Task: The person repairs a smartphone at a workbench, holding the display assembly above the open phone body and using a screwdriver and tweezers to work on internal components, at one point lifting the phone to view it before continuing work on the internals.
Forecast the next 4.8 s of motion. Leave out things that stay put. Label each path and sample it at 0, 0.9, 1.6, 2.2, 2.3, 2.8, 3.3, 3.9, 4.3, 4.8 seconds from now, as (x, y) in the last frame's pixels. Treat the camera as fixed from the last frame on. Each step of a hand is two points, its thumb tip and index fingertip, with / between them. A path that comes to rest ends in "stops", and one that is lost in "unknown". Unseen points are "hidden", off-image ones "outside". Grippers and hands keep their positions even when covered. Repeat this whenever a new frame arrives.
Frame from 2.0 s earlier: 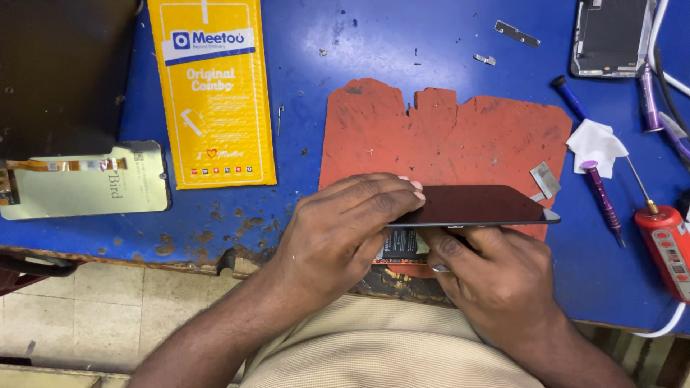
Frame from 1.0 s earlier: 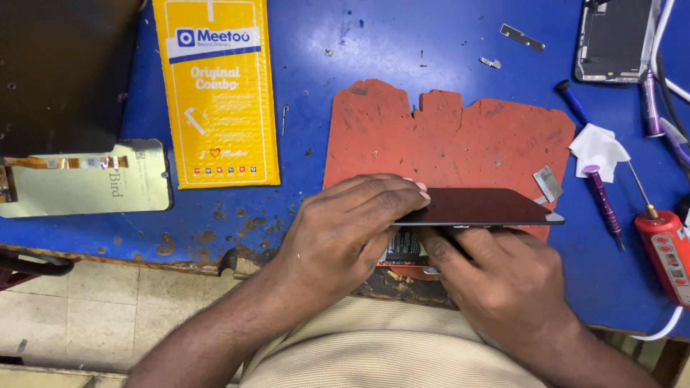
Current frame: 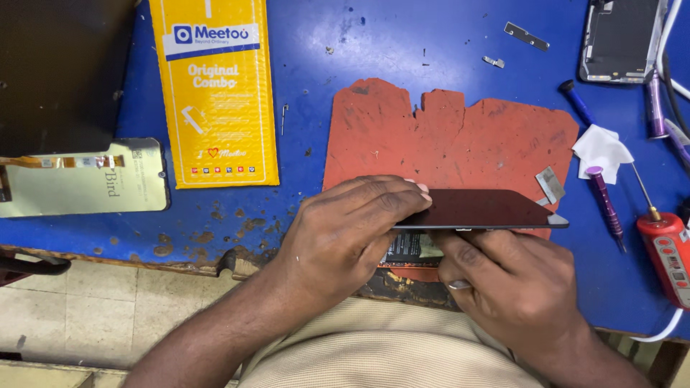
metal tweezers: (459, 285) (450, 274) (438, 274) (446, 277) (456, 278) (446, 274) (432, 279) (461, 282) (431, 281) (481, 315)
right hand: (453, 255)/(440, 235) (438, 257)/(432, 233) (435, 267)/(423, 232) (437, 265)/(429, 232) (444, 256)/(436, 234) (436, 257)/(420, 224) (434, 268)/(418, 229) (447, 261)/(436, 227) (425, 272)/(415, 231) (466, 267)/(445, 234)

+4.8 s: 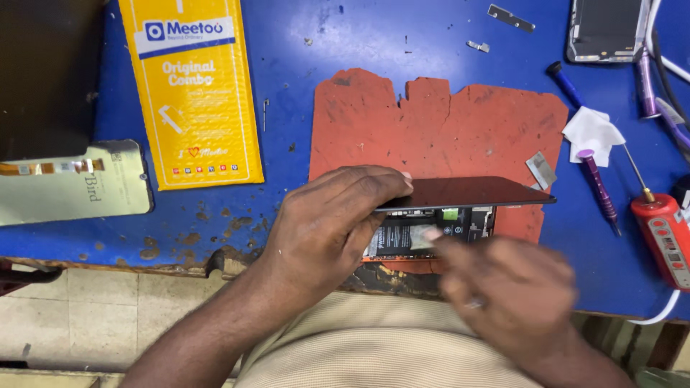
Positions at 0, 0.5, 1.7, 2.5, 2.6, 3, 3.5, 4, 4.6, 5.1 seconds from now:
black phone display assembly: (453, 192) (452, 194) (455, 207) (456, 206) (455, 205) (453, 204) (445, 201) (445, 197) (448, 196) (449, 188)
metal tweezers: (474, 303) (472, 268) (464, 275) (437, 282) (437, 281) (491, 281) (440, 272) (440, 268) (443, 274) hidden
left hand: (380, 215)/(399, 185) (378, 217)/(400, 187) (380, 220)/(404, 198) (379, 217)/(403, 195) (379, 219)/(404, 195) (377, 218)/(402, 191) (373, 210)/(396, 181) (369, 206)/(391, 179) (377, 204)/(395, 175) (365, 200)/(402, 165)
right hand: (458, 256)/(436, 223) (457, 243)/(444, 214) (455, 251)/(448, 232) (454, 257)/(439, 227) (458, 262)/(440, 231) (477, 249)/(467, 223) (439, 269)/(432, 229) (435, 263)/(427, 223) (438, 261)/(433, 230) (532, 70)/(542, 47)

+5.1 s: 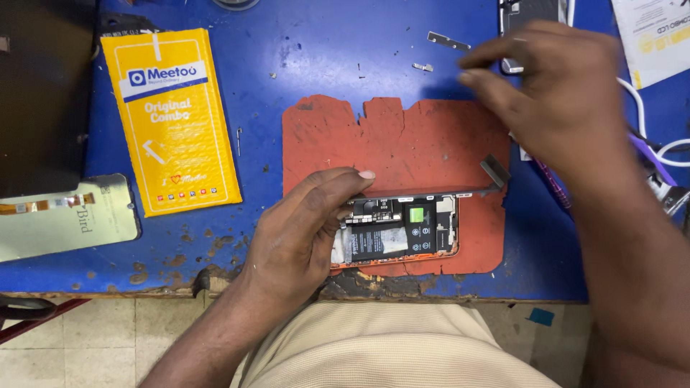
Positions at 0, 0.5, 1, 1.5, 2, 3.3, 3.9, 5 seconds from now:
black phone display assembly: (408, 190) (412, 190) (411, 186) (411, 193) (414, 199) (415, 207) stops
metal tweezers: hidden hidden hidden (455, 270) (436, 269) (504, 265) (483, 263) (478, 261)
small silver metal bracket: (423, 67) (415, 122) (409, 175) (402, 225) hidden hidden hidden hidden
left hand: (337, 209)/(362, 173) (330, 214)/(373, 175) (344, 220)/(379, 167) (357, 232)/(385, 177) (374, 254)/(384, 224) (382, 253)/(382, 236) (385, 253)/(385, 233) (380, 253)/(373, 244)
right hand: (472, 82)/(476, 62) (432, 73)/(435, 58) (560, 185)/(565, 175) (419, 233)/(427, 222) (417, 239)/(426, 228) (466, 261)/(498, 252) (443, 253)/(472, 247) (441, 254)/(473, 246)

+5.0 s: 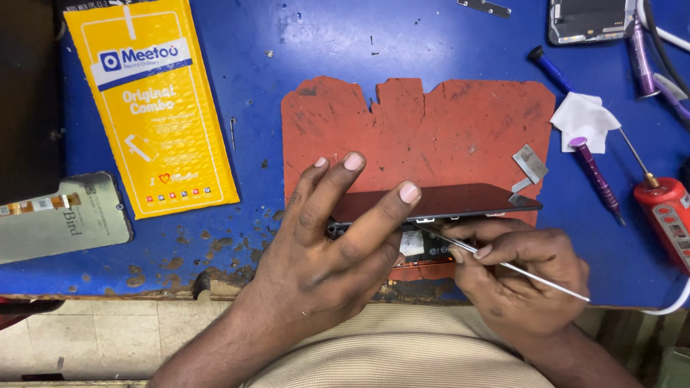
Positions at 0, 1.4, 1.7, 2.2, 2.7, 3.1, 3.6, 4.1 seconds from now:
black phone display assembly: (433, 202) (433, 201) (434, 204) (432, 205) (407, 199) (423, 193) (433, 197) (434, 202)
metal tweezers: (505, 264) (499, 257) (520, 259) (575, 278) (547, 239) stops
purple precision screwdriver: (596, 179) (596, 179) (596, 179) (596, 179) (596, 179) outside (600, 13) outside
left hand: (393, 250)/(386, 241) (398, 252)/(398, 233) (395, 250)/(401, 227) (395, 251)/(397, 230) (396, 275)/(382, 234) (399, 267)/(388, 227) (405, 275)/(395, 236) (409, 280)/(397, 239)
right hand: (460, 250)/(497, 243) (457, 250)/(496, 238) (472, 249)/(515, 240) (519, 256)/(556, 254) (572, 248)/(577, 227) (650, 181)/outside (571, 25)/outside outside

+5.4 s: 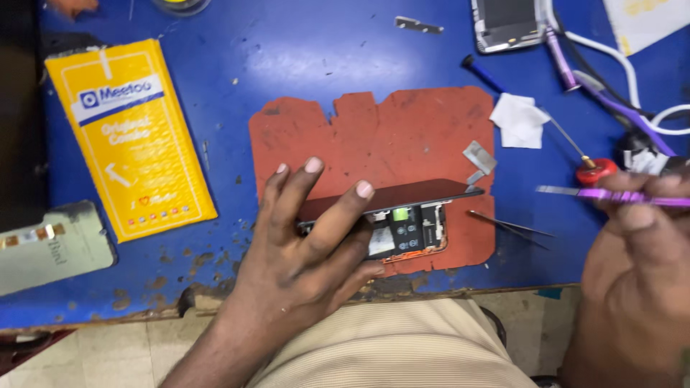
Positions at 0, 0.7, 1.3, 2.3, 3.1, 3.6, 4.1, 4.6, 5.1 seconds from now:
black phone display assembly: (388, 197) (400, 203) (401, 203) (410, 194) (413, 191) (412, 192) (412, 193) (408, 195) (407, 198)
purple precision screwdriver: (620, 196) (454, 228) (454, 227) (415, 215) (414, 218) (416, 222) (463, 231) (489, 214) (482, 218)
left hand: (377, 269)/(359, 233) (380, 278)/(367, 244) (383, 279)/(367, 242) (386, 269)/(372, 238) (394, 271)/(375, 238) (394, 274)/(375, 238) (393, 276)/(376, 239) (390, 278)/(371, 240) (388, 280)/(370, 246)
right hand: (630, 200)/(656, 188) (458, 236)/(509, 227) (457, 234)/(507, 224) (430, 254)/(431, 223) (422, 239)/(438, 214) (422, 244)/(439, 224) (433, 231)/(450, 210) (480, 220)/(527, 204) (474, 221)/(518, 213)

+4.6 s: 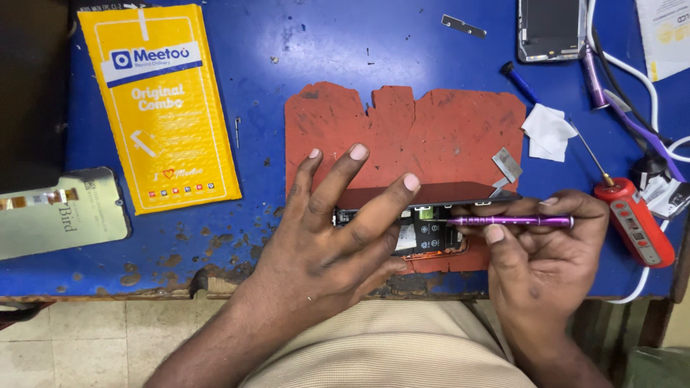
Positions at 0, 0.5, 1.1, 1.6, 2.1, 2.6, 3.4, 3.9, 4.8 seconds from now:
purple precision screwdriver: (505, 221) (496, 224) (490, 229) (488, 229) (476, 246) (470, 250) (467, 247) (493, 237) (488, 232)
left hand: (401, 276)/(387, 236) (399, 277)/(384, 242) (397, 278)/(385, 244) (400, 278)/(387, 241) (397, 267)/(383, 235) (389, 248)/(390, 229) stops
right hand: (495, 226)/(544, 214) (488, 227)/(533, 223) (480, 235)/(527, 232) (480, 235)/(525, 232) (474, 250)/(521, 243) (465, 251)/(512, 242) (461, 250)/(509, 240) (488, 239)/(540, 240) (479, 235)/(531, 231)

